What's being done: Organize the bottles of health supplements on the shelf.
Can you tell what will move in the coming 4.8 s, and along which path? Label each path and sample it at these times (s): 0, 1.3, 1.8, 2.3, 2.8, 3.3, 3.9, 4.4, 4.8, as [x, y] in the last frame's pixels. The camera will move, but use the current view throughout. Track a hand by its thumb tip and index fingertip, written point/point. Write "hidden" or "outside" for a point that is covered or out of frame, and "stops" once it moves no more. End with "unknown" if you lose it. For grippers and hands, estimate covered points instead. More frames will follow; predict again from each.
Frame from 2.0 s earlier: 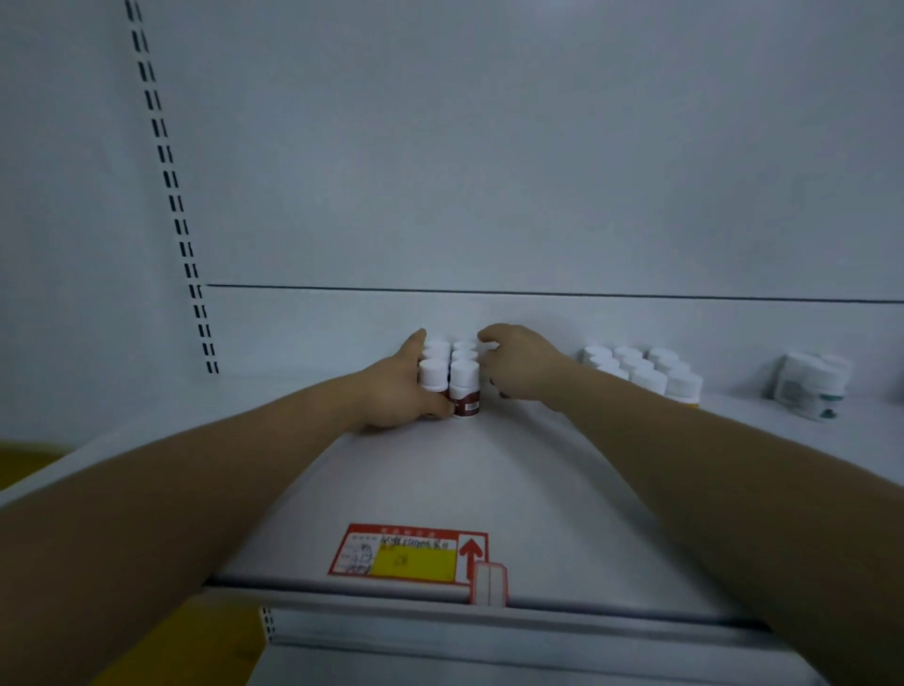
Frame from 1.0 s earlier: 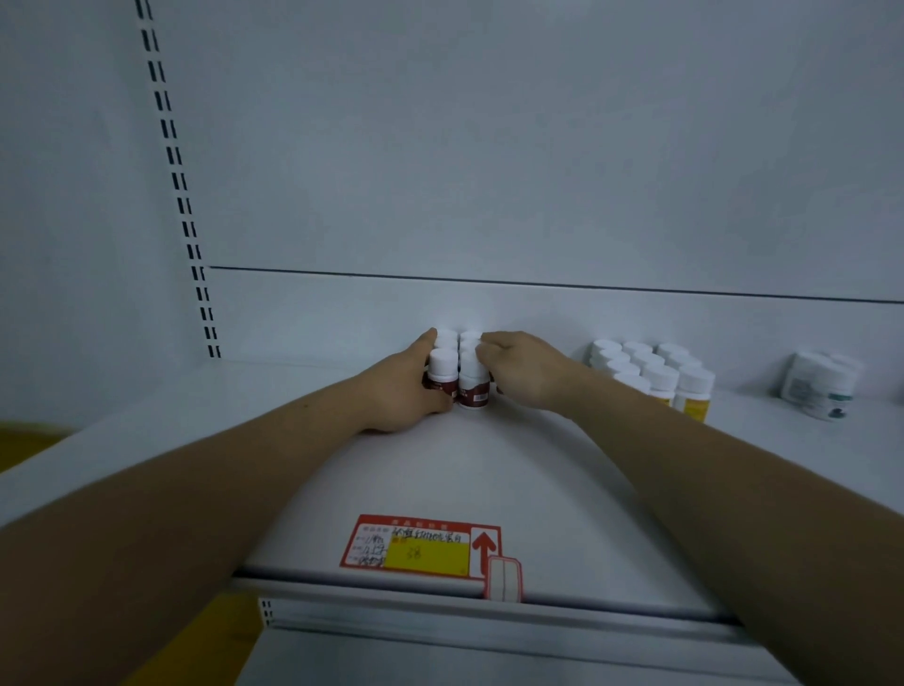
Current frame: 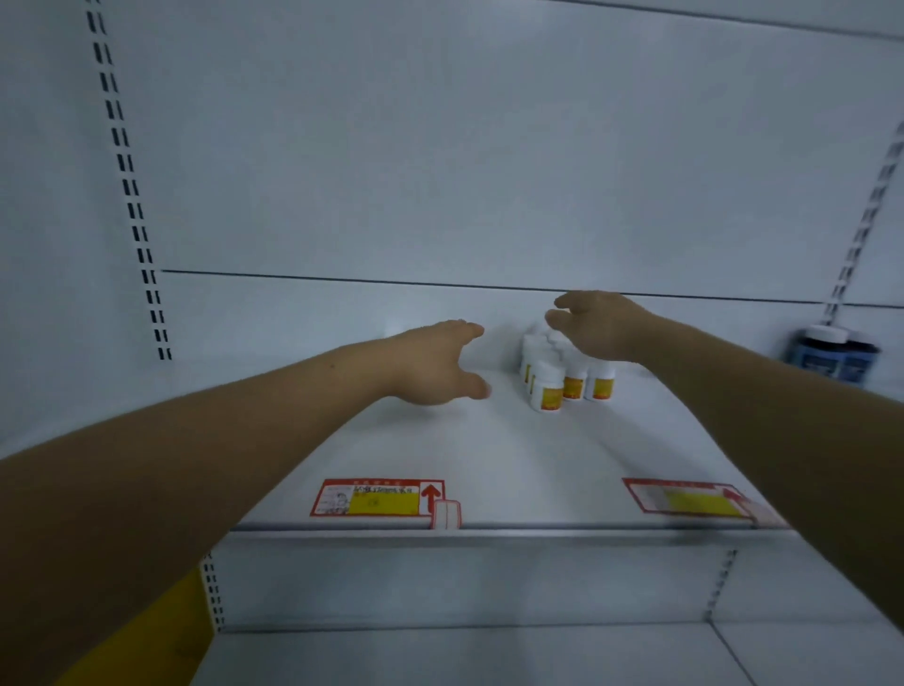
bunch of small yellow-label bottles: [562, 373] [579, 374] [562, 373] [557, 370] [533, 364] stops
small white bottle with green print: hidden hidden hidden hidden hidden [741, 360] [709, 365] stops
left hand: [492, 379]/[481, 316] [582, 403]/[550, 341] [563, 411]/[531, 338] [575, 407]/[535, 334] [576, 399]/[537, 321] [717, 411]/[690, 344] [718, 381]/[697, 339] [718, 381]/[698, 338] [757, 362]/[716, 312]
right hand: [546, 310]/[554, 301] [584, 378]/[581, 352] [586, 378]/[582, 353] [600, 370]/[596, 338] [614, 360]/[615, 318] [740, 366]/[734, 332] [719, 362]/[697, 346] [721, 355]/[702, 342] [766, 316]/[749, 290]

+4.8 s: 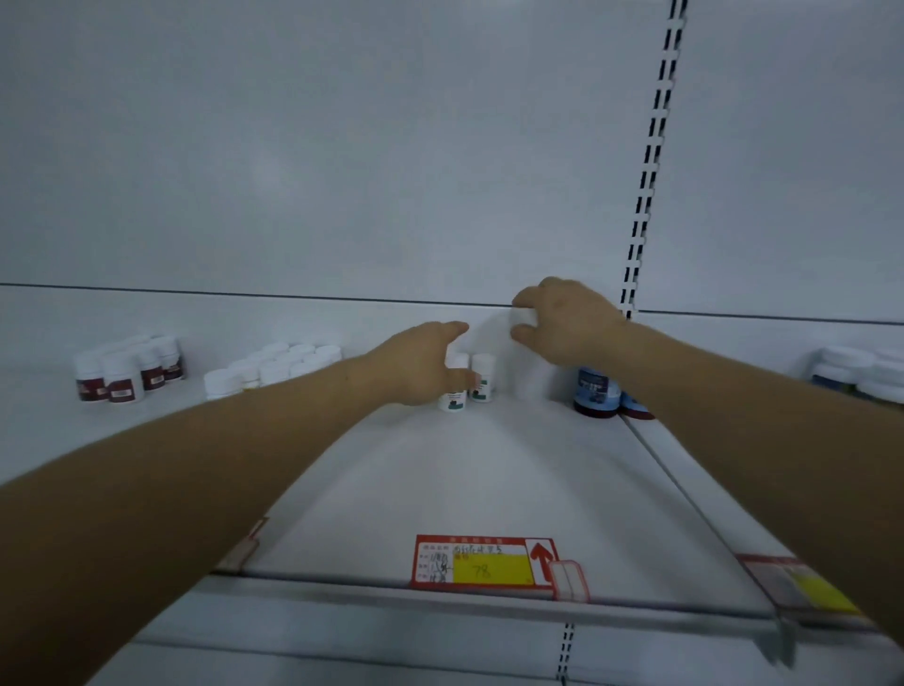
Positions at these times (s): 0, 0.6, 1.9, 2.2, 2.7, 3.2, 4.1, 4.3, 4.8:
white bottle with blue and gold label: [892, 405] [892, 405] [892, 405] [892, 405] [879, 411] [892, 410] [860, 410] stops
white bottle with blue and gold label: hidden hidden outside outside [901, 395] [892, 392] stops
left hand: [480, 375]/[465, 318] [599, 411]/[571, 342] [873, 434]/[808, 361] outside/[864, 364] outside/[861, 356] outside/[875, 340] outside outside outside
right hand: [508, 323]/[513, 294] [661, 374]/[670, 322] outside/[901, 295] outside outside/[896, 353] outside outside outside outside

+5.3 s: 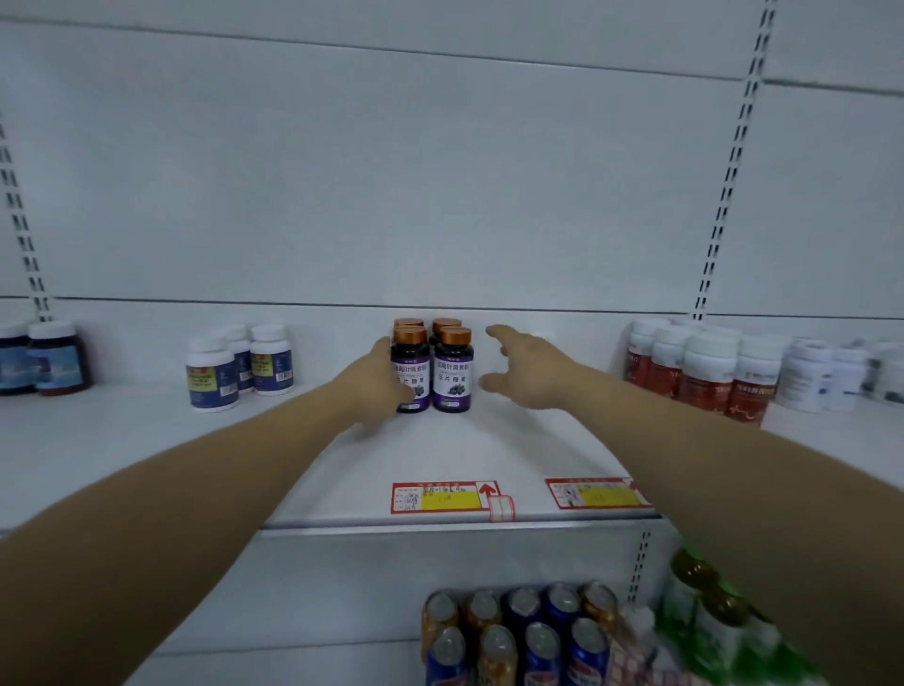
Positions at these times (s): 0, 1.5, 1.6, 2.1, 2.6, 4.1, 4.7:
bunch of white jars with red labels: [703, 371] [703, 371] [703, 371] [713, 387] [727, 381] [722, 380] [722, 372]
left hand: [411, 389]/[391, 336] [573, 381]/[528, 319] [569, 382]/[528, 319] [569, 370]/[526, 314] [748, 411]/[702, 336] [721, 406]/[677, 352] [784, 363]/[733, 295]
right hand: [476, 376]/[488, 322] [679, 366]/[670, 320] [682, 362]/[672, 319] [683, 361]/[676, 318] [756, 382]/[737, 319] [765, 383]/[750, 325] [801, 341]/[778, 296]

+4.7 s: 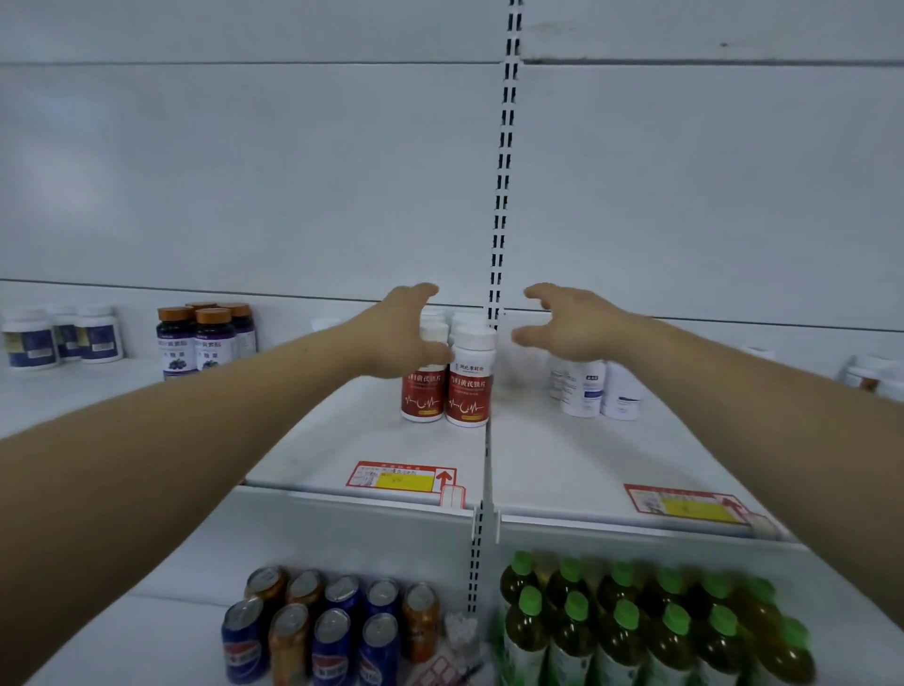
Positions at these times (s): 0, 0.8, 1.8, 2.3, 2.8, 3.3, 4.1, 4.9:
left hand: [456, 350]/[437, 280] [598, 404]/[566, 356] [591, 406]/[581, 365] [597, 398]/[563, 341] [709, 381]/[678, 322] [746, 414]/[690, 349] [740, 407]/[703, 369] [752, 408]/[706, 370]
right hand: [508, 332]/[524, 286] [631, 375]/[643, 318] [618, 392]/[612, 342] [622, 380]/[618, 322] [737, 347]/[743, 302] [785, 374]/[782, 324] [769, 377]/[750, 347] [761, 373]/[757, 353]

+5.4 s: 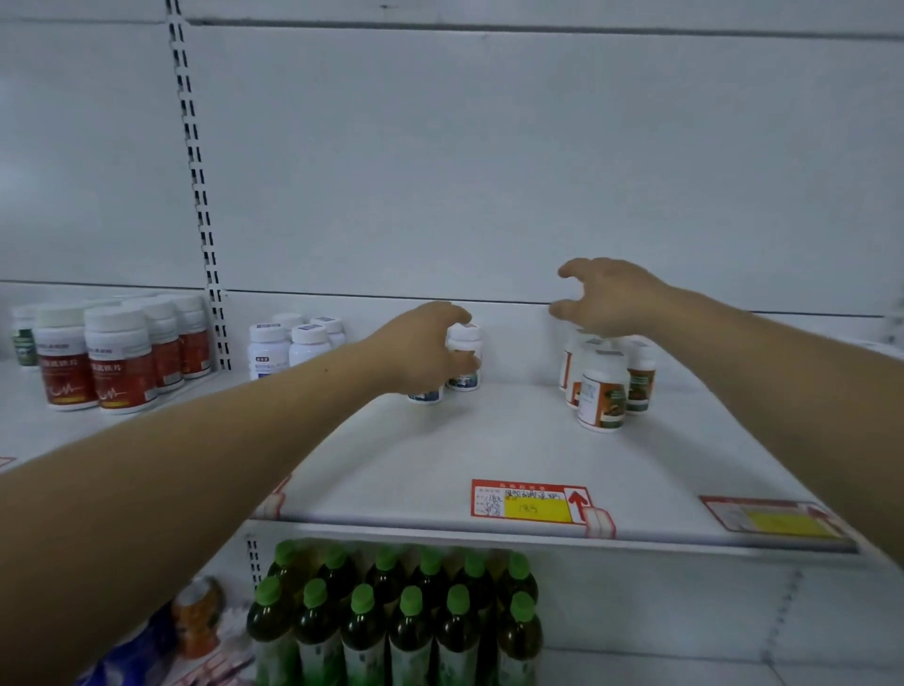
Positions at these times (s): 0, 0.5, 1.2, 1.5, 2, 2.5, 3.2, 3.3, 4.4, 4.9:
bunch of white bottles with orange labels: [607, 379] [607, 379] [607, 379] [636, 382] [671, 384] stops
left hand: [480, 355]/[470, 310] [593, 411]/[565, 359] [614, 426]/[604, 355] [640, 424]/[640, 358] [691, 413]/[651, 345] [686, 413]/[633, 341] [675, 406]/[641, 363] [679, 405]/[645, 362] [710, 422]/[694, 363] [690, 395]/[666, 332]
right hand: [547, 300]/[560, 264] [654, 367]/[666, 323] [629, 387]/[612, 329] [662, 391]/[637, 356] [689, 380]/[674, 336] [679, 380]/[666, 339] [688, 380]/[677, 352] [688, 380]/[676, 354] [688, 387]/[676, 353] [691, 378]/[674, 354]

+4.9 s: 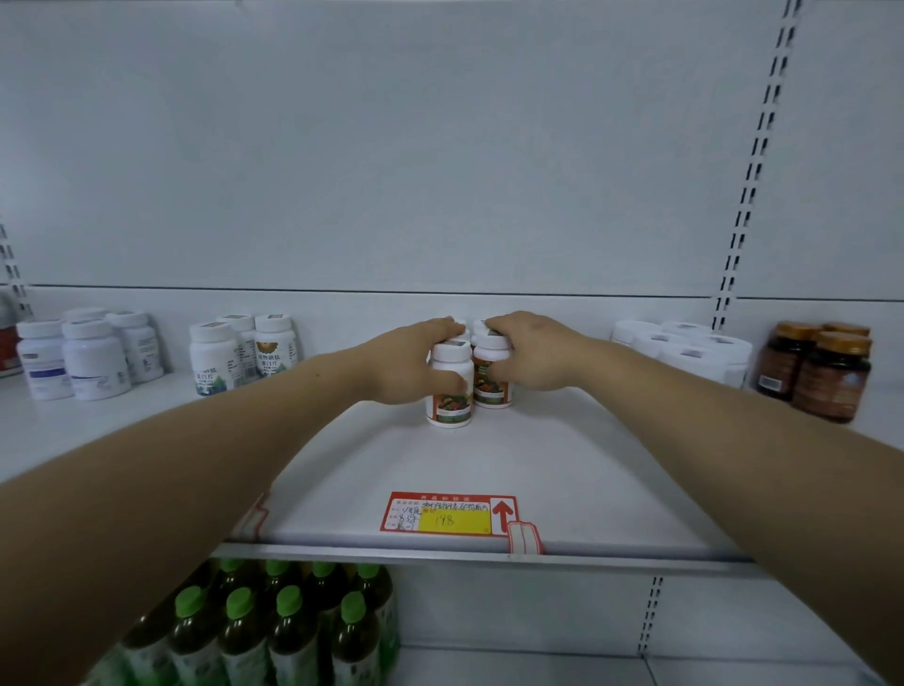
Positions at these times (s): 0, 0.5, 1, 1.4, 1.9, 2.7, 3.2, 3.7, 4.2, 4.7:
wide white jar with gray print: [695, 366] [695, 366] [695, 366] [695, 366] [695, 366] [721, 399] [727, 401] [745, 403] [779, 419] [779, 419]
wide white jar with gray print: [729, 359] [729, 359] [729, 359] [729, 359] [729, 359] [725, 380] [736, 381] [751, 382] [766, 382] hidden
left hand: [466, 383]/[464, 318] [465, 386]/[448, 307] [468, 397]/[451, 328] [460, 390]/[449, 320] [614, 404]/[599, 324] [704, 409]/[669, 334] [698, 412]/[668, 335] [712, 411]/[681, 337] [751, 369]/[704, 312] outside/[850, 321]
right hand: [486, 366]/[484, 341] [484, 375]/[485, 341] [486, 373]/[488, 336] [528, 340]/[532, 284] [697, 330]/[698, 278] [713, 389]/[694, 352] [719, 378]/[693, 328] [714, 376]/[696, 329] [798, 322]/[784, 265] outside/[898, 277]

